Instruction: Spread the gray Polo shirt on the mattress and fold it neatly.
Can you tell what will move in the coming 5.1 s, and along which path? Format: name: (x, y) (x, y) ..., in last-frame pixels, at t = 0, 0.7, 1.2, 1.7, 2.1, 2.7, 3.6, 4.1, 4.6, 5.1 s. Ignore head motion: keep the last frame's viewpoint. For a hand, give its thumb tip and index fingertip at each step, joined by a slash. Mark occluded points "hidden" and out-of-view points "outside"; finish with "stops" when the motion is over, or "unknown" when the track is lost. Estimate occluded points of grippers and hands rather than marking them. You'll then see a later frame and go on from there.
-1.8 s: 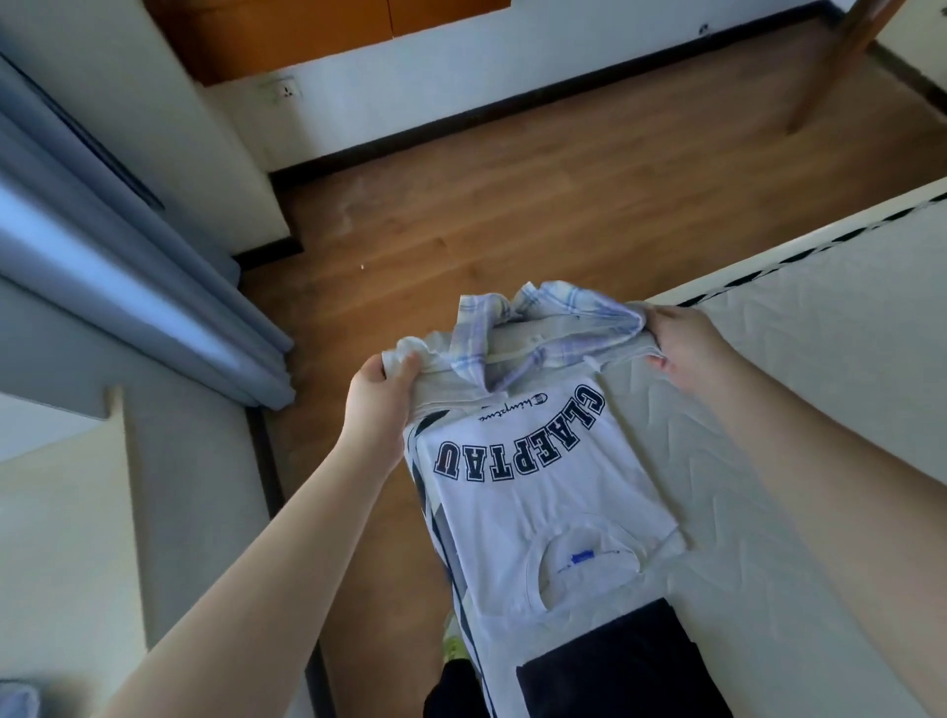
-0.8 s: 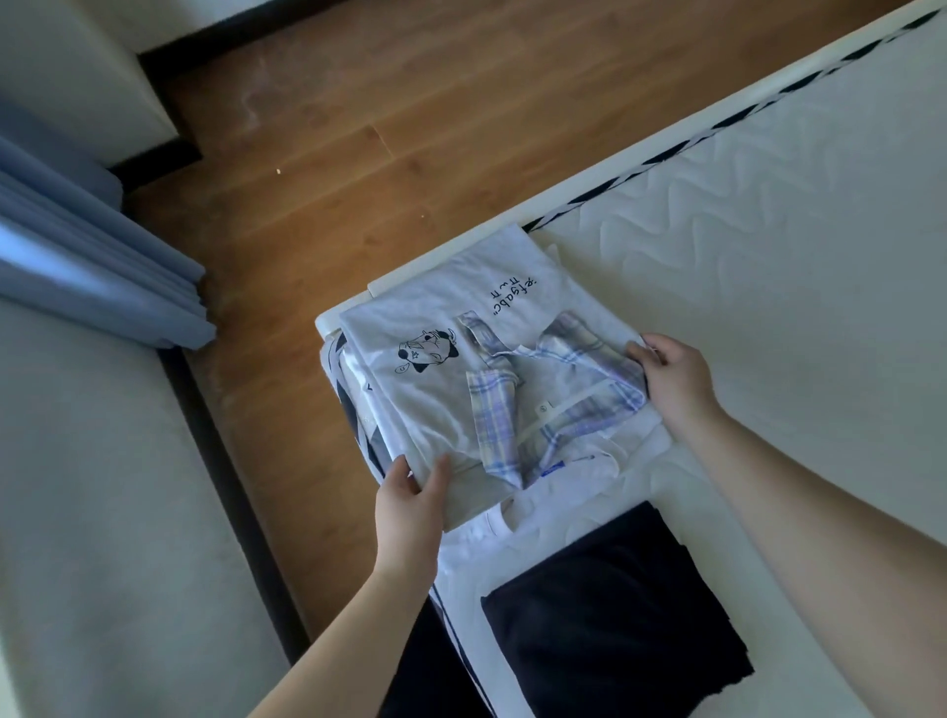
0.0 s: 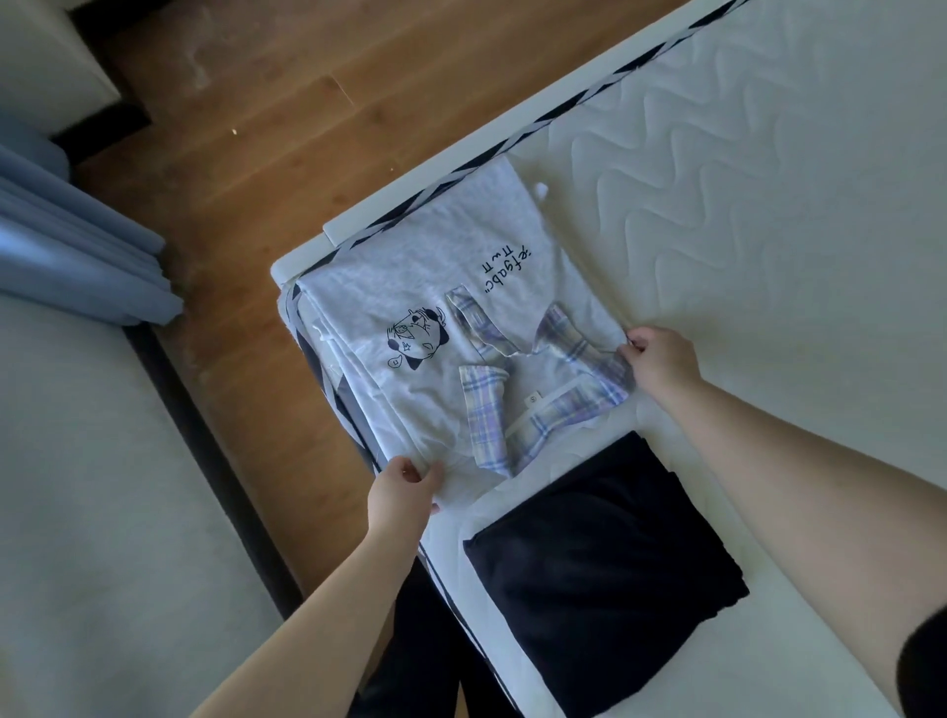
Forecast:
gray polo shirt with plaid collar: (462, 326) (463, 330) (463, 330) (463, 330) (463, 330) (463, 330) (463, 330) (463, 330) (474, 328) (480, 332)
left hand: (439, 463)/(426, 480) (312, 511)/(321, 452) (39, 537)/(48, 392) outside outside outside (419, 43)/(490, 87) (504, 129)/(528, 160) (502, 194)/(500, 195) (530, 218)/(527, 225)
right hand: (623, 346)/(619, 351) (618, 454)/(622, 404) (517, 506)/(549, 412) (240, 276)/(318, 200) (356, 168)/(435, 118) (390, 81)/(485, 83) (267, 231)/(322, 297) (318, 214)/(328, 257) (337, 287)/(335, 293) (345, 317)/(342, 308)

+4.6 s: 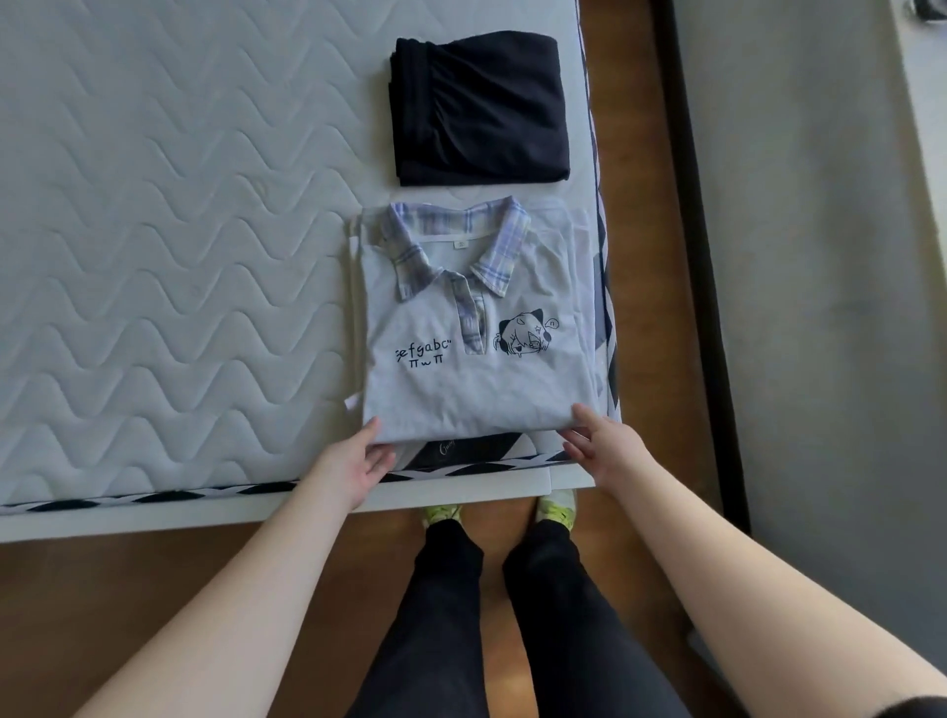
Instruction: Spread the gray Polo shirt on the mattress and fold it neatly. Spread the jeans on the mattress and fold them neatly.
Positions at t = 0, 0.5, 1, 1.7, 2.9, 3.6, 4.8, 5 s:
gray polo shirt with plaid collar: (473, 326) (474, 308) (473, 328) (465, 305) stops
left hand: (385, 420)/(385, 426) (377, 379)/(384, 372) (377, 423)/(373, 441) (455, 402)/(444, 355) (362, 376)/(340, 273) unknown
right hand: (569, 409)/(571, 416) (577, 368)/(574, 386) (579, 419)/(576, 439) (499, 383)/(525, 336) (523, 372)/(546, 291) outside/(278, 471) unknown

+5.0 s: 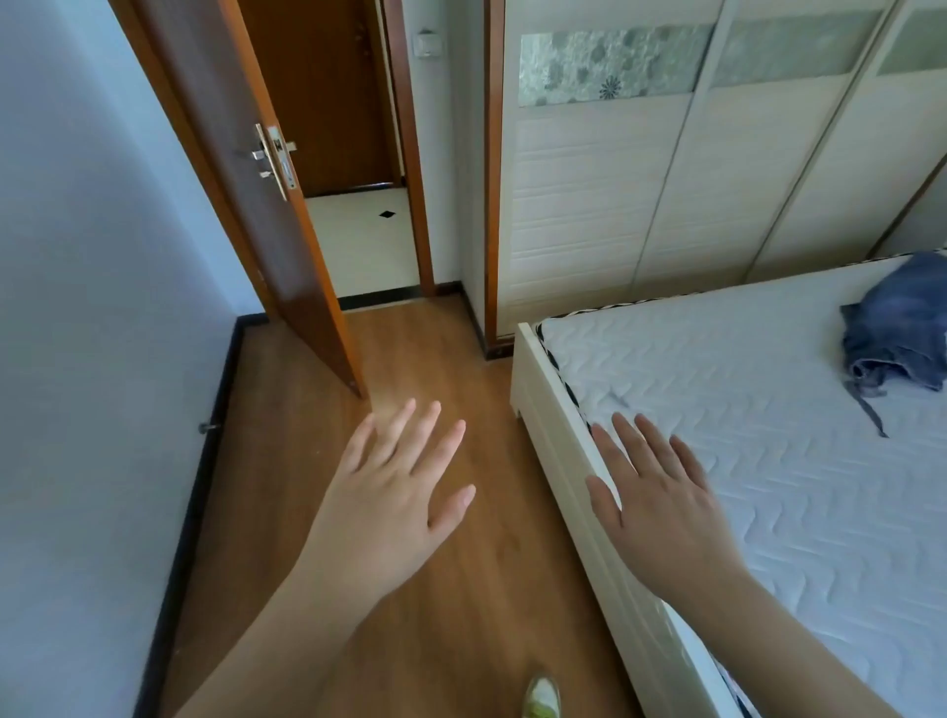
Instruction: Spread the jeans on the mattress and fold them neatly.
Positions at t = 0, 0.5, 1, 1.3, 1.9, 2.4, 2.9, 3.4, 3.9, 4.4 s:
left hand: (476, 485)/(462, 423) (407, 315)/(395, 290) (378, 209)/(378, 194) (420, 181)/(422, 174) (490, 150)/(494, 143) (533, 129)/(549, 124) (607, 138)/(630, 134) (658, 148)/(689, 148) (738, 154)/(772, 157) (796, 151)/(833, 152)
right hand: (597, 471)/(596, 420) (494, 296)/(495, 285) (422, 229)/(439, 232) (458, 189)/(472, 186) (514, 147)/(527, 153) (551, 148)/(569, 145) (617, 154)/(642, 156) (667, 162)/(695, 163) (737, 170)/(767, 174) (779, 176)/(808, 179)

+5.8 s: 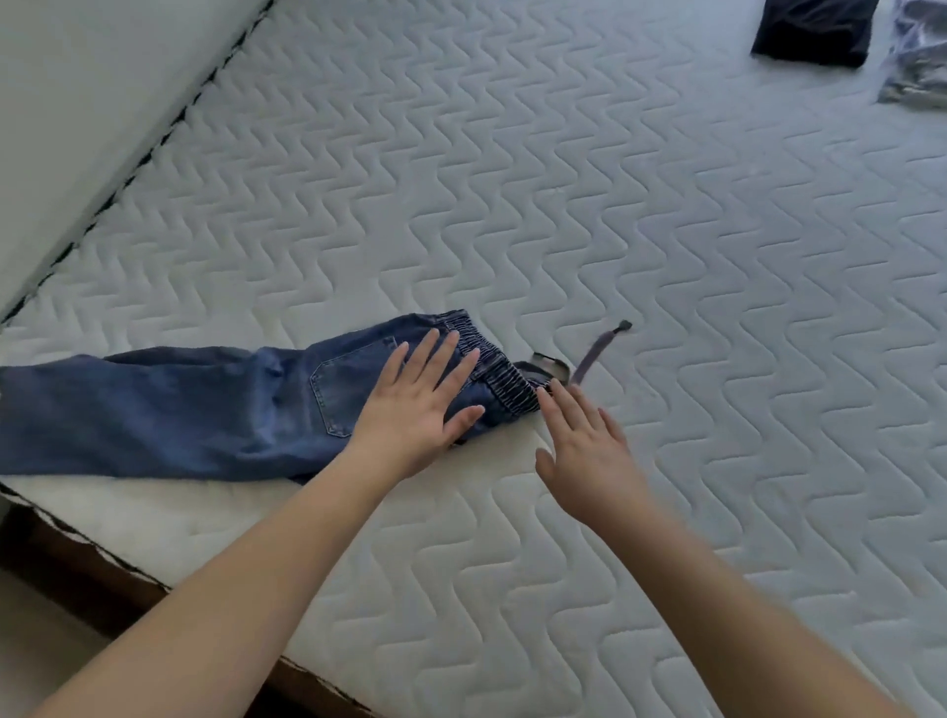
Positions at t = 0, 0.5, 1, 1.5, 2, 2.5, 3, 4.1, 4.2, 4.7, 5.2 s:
blue jeans with elastic waistband: (259, 412) (259, 412) (298, 413) (356, 473) (463, 565) outside outside hidden hidden hidden hidden
left hand: (477, 401)/(471, 343) (477, 353)/(504, 335) (466, 396)/(481, 384) (450, 579)/(467, 559) (596, 687)/(607, 658) outside outside unknown
right hand: (540, 438)/(544, 378) (531, 422)/(529, 381) (532, 450)/(528, 438) (659, 644)/(653, 633) outside outside unknown

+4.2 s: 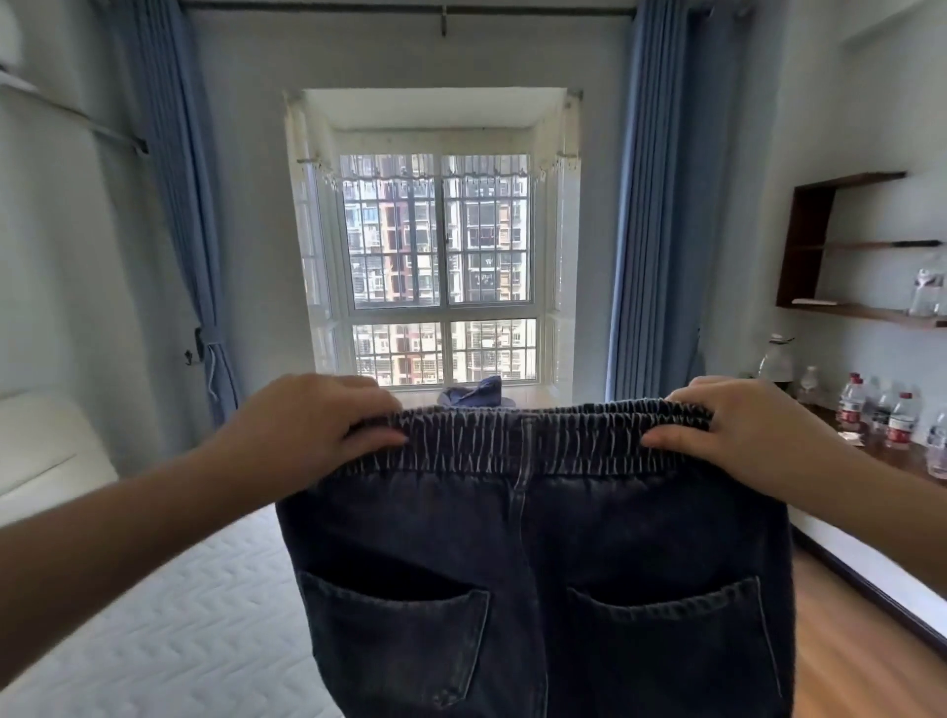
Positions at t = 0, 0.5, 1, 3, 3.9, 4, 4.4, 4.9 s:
blue jeans with elastic waistband: (536, 577) outside outside outside outside outside outside outside
left hand: (414, 436)/(402, 424) (392, 572)/(456, 555) (404, 583)/(463, 595) (525, 603)/(493, 638) (498, 648)/(444, 648) (485, 649)/(439, 636) (424, 715)/(423, 628) outside/(415, 691)
right hand: (646, 442)/(646, 419) (664, 543)/(609, 529) (629, 547)/(603, 567) (564, 644)/(504, 595) outside outside (580, 679)/outside outside

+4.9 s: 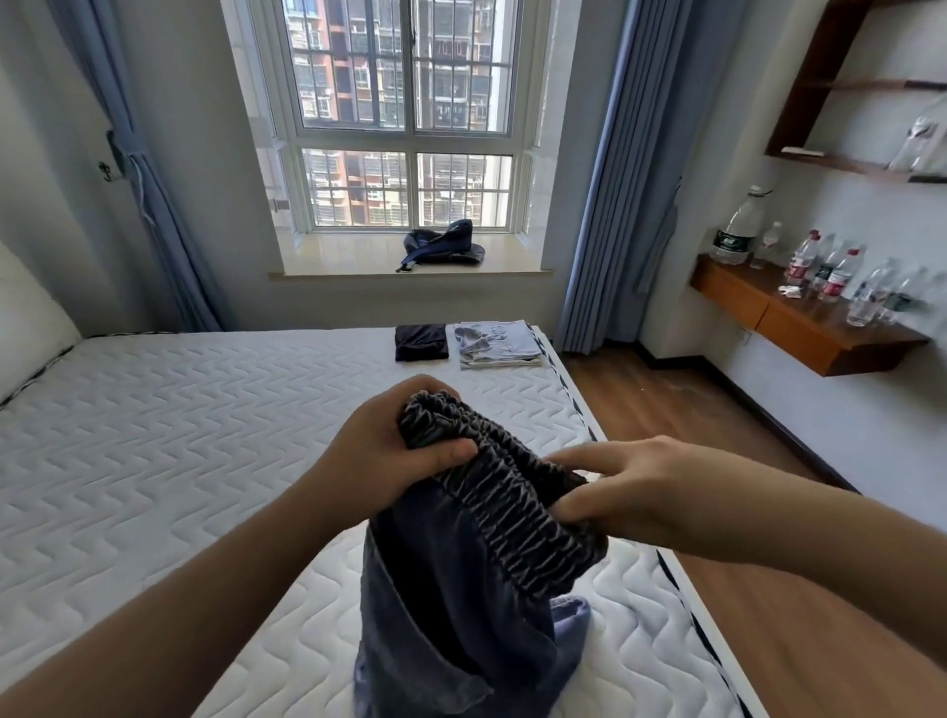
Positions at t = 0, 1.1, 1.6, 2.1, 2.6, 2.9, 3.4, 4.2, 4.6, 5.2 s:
blue jeans with elastic waistband: (466, 592) (564, 562) (668, 511) (686, 495) (735, 502) (756, 505) (736, 442) (752, 197) (762, 320) (861, 501)
left hand: (477, 449)/(461, 419) (531, 487)/(538, 409) (607, 414)/(619, 409) (571, 377)/(591, 381) (657, 406)/(652, 435) (697, 453)/(678, 435) (675, 341)/(682, 321) outside (712, 195)/(774, 121) (798, 420)/(845, 374)
right hand: (571, 527)/(535, 522) (644, 476)/(642, 466) (736, 430)/(729, 427) (770, 472)/(778, 447) (769, 429)/(749, 422) (794, 433)/(786, 421) (758, 361)/(792, 327) outside (846, 208)/(863, 160) (891, 411)/(903, 384)

